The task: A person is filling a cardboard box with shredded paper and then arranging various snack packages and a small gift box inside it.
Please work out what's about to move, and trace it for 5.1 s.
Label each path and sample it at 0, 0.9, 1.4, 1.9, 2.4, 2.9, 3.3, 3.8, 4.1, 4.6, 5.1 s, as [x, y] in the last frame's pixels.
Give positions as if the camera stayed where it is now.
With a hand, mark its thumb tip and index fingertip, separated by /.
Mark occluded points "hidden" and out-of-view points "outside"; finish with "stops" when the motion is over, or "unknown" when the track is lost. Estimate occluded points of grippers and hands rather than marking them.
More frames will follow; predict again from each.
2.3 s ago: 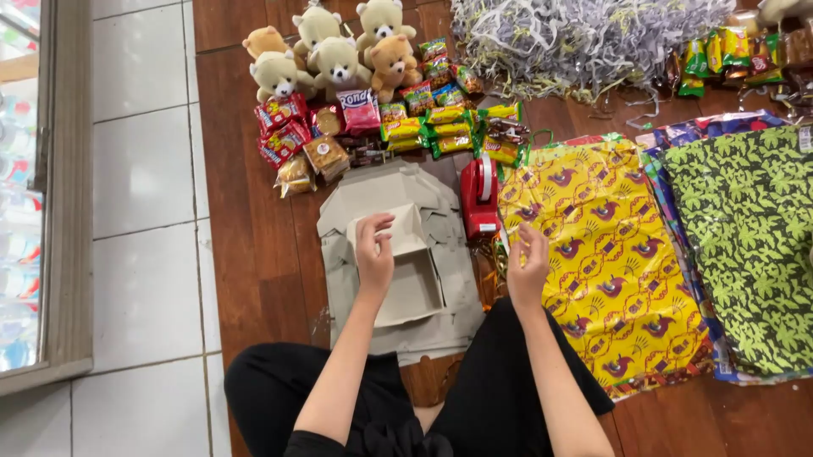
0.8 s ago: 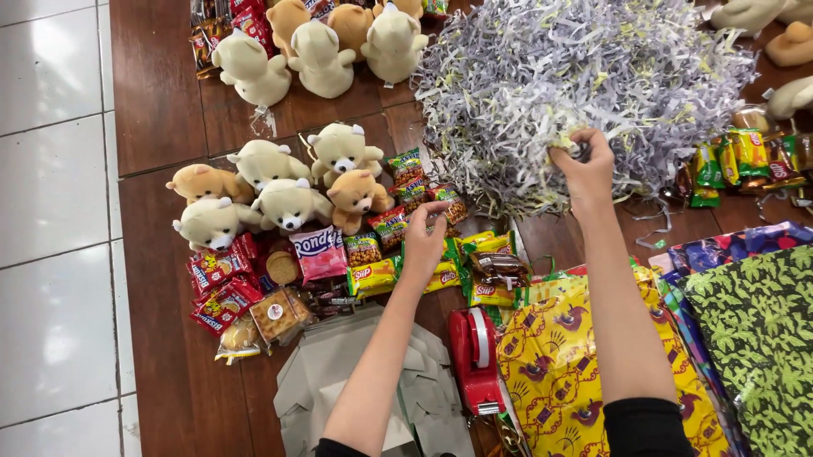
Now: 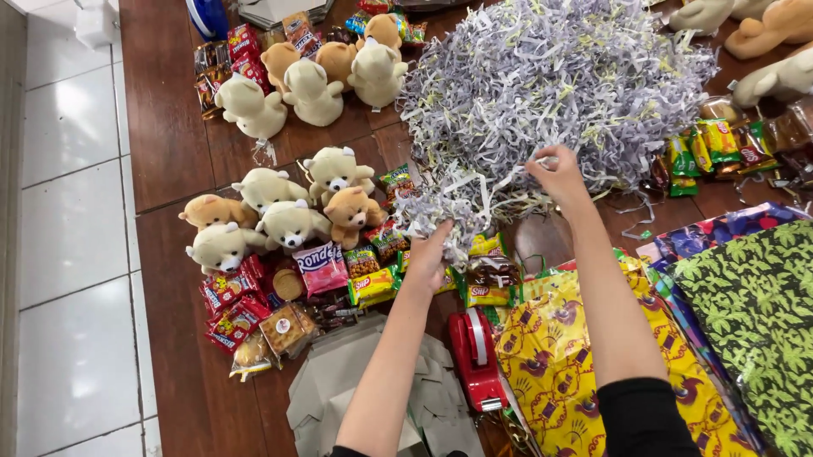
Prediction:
clump of shredded paper: [442, 216] [420, 240] [437, 236] [442, 249] [487, 258] outside outside outside [416, 450] [421, 454] outside
loose bunch of shredded paper: hidden [490, 205] [551, 135] [568, 139] hidden hidden hidden [503, 314] [536, 192] [486, 229] [486, 202]
left hand: [451, 226]/[426, 236] [440, 235]/[416, 251] [457, 229]/[417, 249] [461, 247]/[421, 263] [486, 273]/[474, 265] outside outside outside outside outside outside
right hand: [526, 166]/[536, 158] [511, 230]/[507, 193] [552, 132]/[592, 103] [587, 121]/[605, 97] [503, 359]/[485, 341] outside outside [557, 296]/[530, 280] [549, 202]/[557, 160] [503, 249]/[507, 204] [505, 227]/[504, 224]

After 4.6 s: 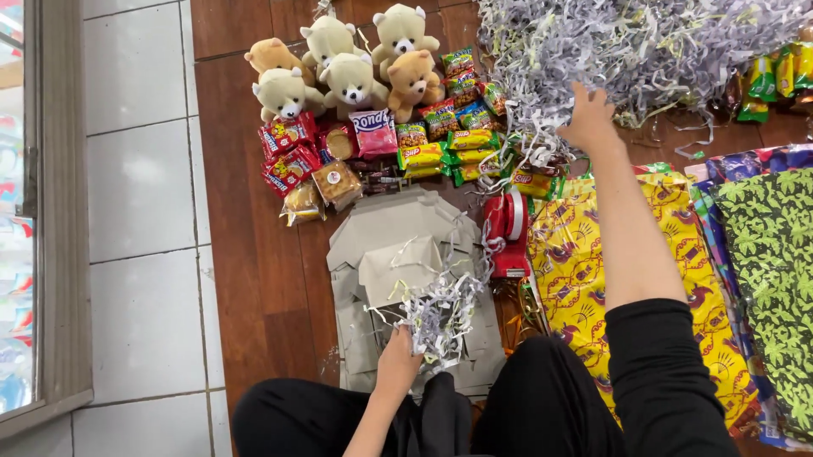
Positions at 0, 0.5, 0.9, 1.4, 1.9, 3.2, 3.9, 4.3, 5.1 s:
clump of shredded paper: [438, 315] [436, 323] [441, 318] [425, 332] [418, 335] [421, 345] [417, 334] [409, 353] [407, 356]
loose bunch of shredded paper: [546, 108] [544, 97] [575, 81] hidden hidden hidden hidden hidden hidden
left hand: [421, 354]/[411, 333] [415, 361]/[408, 340] [425, 350]/[416, 325] [383, 361]/[392, 348] [379, 390]/[366, 368] [393, 391]/[387, 354] [391, 381]/[394, 349] [398, 381]/[405, 354] [354, 378]/[370, 369]
right hand: [559, 130]/[574, 84] [556, 126]/[557, 122] [582, 118]/[612, 68] [418, 358]/[402, 333] [490, 327]/[482, 314] [467, 299]/[474, 280] [402, 362]/[397, 334] [439, 315]/[424, 313] [424, 257]/[421, 245]

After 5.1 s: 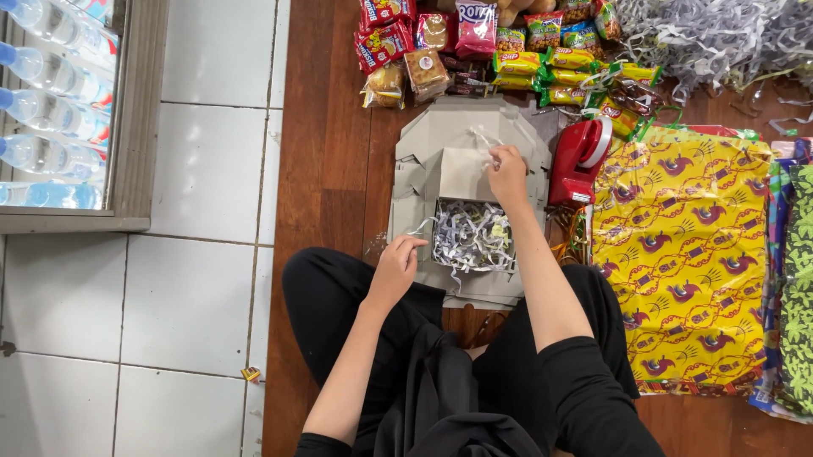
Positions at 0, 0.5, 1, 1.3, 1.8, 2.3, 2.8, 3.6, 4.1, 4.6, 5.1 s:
left hand: [413, 250]/[429, 247] [422, 235]/[421, 216] [468, 240]/[478, 233] [494, 254]/[503, 239] [463, 239]/[474, 229] [438, 256]/[428, 244] [428, 278]/[425, 254] [425, 287]/[429, 252] [429, 291]/[444, 258] stops
right hand: [492, 166]/[491, 154] [519, 258]/[510, 247] [534, 258]/[526, 238] [520, 265]/[529, 238] [483, 245]/[483, 218] [452, 247]/[455, 223] [474, 302]/[465, 299] [445, 249]/[443, 219] [443, 248]/[449, 222] [522, 263]/[518, 245] [510, 265]/[517, 243]

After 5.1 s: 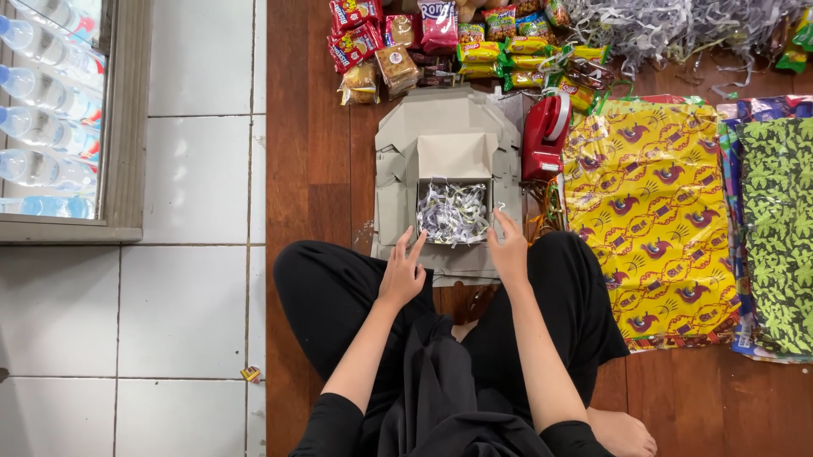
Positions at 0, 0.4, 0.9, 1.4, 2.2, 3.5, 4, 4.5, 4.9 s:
left hand: [417, 266]/[426, 233] [419, 268]/[427, 234] [417, 269]/[426, 234] [417, 268]/[418, 234] [419, 268]/[423, 235] [416, 266]/[417, 238] [415, 269]/[408, 228] [418, 272]/[410, 236] [414, 269]/[405, 237]
right hand: [489, 228]/[494, 208] [448, 234]/[444, 204] [476, 233]/[472, 206] [491, 243]/[482, 224] [430, 227]/[424, 202] [496, 229]/[499, 220] [485, 235]/[484, 220] [491, 229]/[489, 218] [488, 232]/[486, 225]

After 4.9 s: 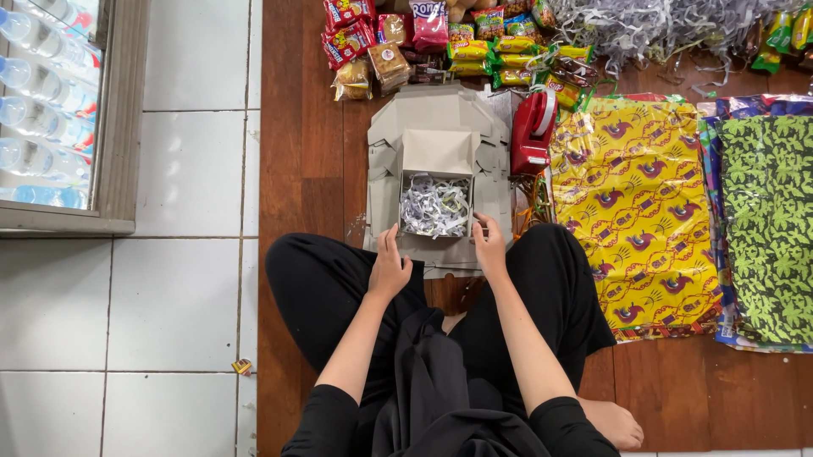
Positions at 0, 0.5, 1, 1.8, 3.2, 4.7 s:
left hand: [405, 257]/[396, 225] [407, 257]/[404, 225] [408, 259]/[411, 233] [407, 259]/[411, 235] [409, 256]/[406, 222] [370, 190]/[368, 169]
right hand: [477, 222]/[475, 215] [470, 225]/[471, 221] [467, 228]/[466, 227] [432, 228]/[431, 223] [478, 222]/[476, 219] [485, 156]/[478, 149]

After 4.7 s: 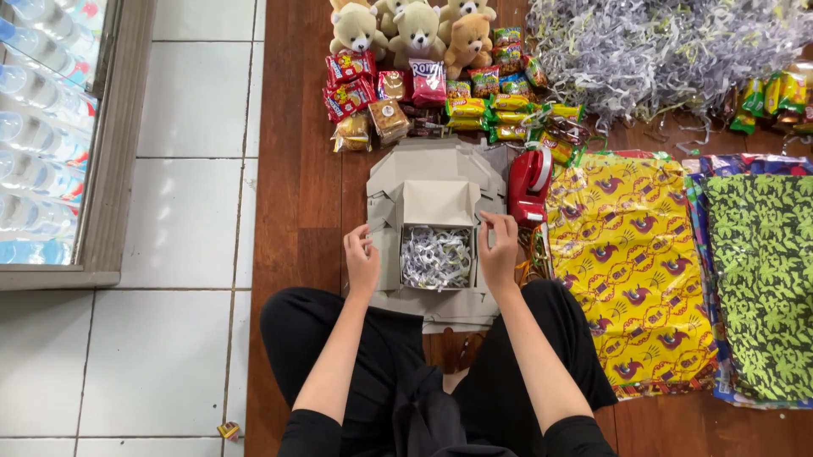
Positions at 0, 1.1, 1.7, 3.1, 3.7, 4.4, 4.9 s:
brown cracker pack with round sticker: [389, 119] [399, 128] [437, 242] [419, 243] stops
left hand: [370, 250]/[368, 228] [384, 149]/[381, 126] [418, 270]/[422, 247] [406, 286]/[410, 268] [388, 260]/[391, 241] [342, 131]/[335, 113] [335, 107]/[324, 92]
right hand: [487, 223]/[480, 216] [413, 144]/[423, 125] [446, 257]/[456, 236] [433, 266]/[424, 256] [445, 243]/[434, 232] [394, 111]/[383, 100] [367, 99]/[366, 80]

